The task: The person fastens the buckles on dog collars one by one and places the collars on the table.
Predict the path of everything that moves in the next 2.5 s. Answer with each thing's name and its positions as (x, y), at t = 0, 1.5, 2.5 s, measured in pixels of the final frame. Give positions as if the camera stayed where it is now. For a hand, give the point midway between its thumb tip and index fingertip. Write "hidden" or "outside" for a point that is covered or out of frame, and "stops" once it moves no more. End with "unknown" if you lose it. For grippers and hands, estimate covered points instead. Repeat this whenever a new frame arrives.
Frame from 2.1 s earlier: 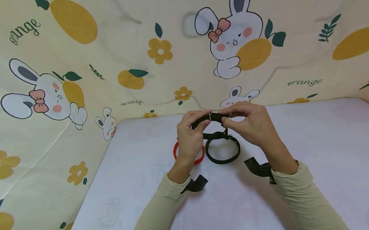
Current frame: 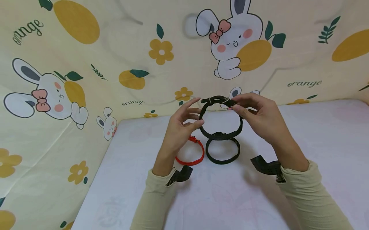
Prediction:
large black dog collar: (221, 119) (233, 129) (259, 137)
left hand: (206, 110) (221, 126) (247, 135)
right hand: (234, 104) (248, 127) (274, 137)

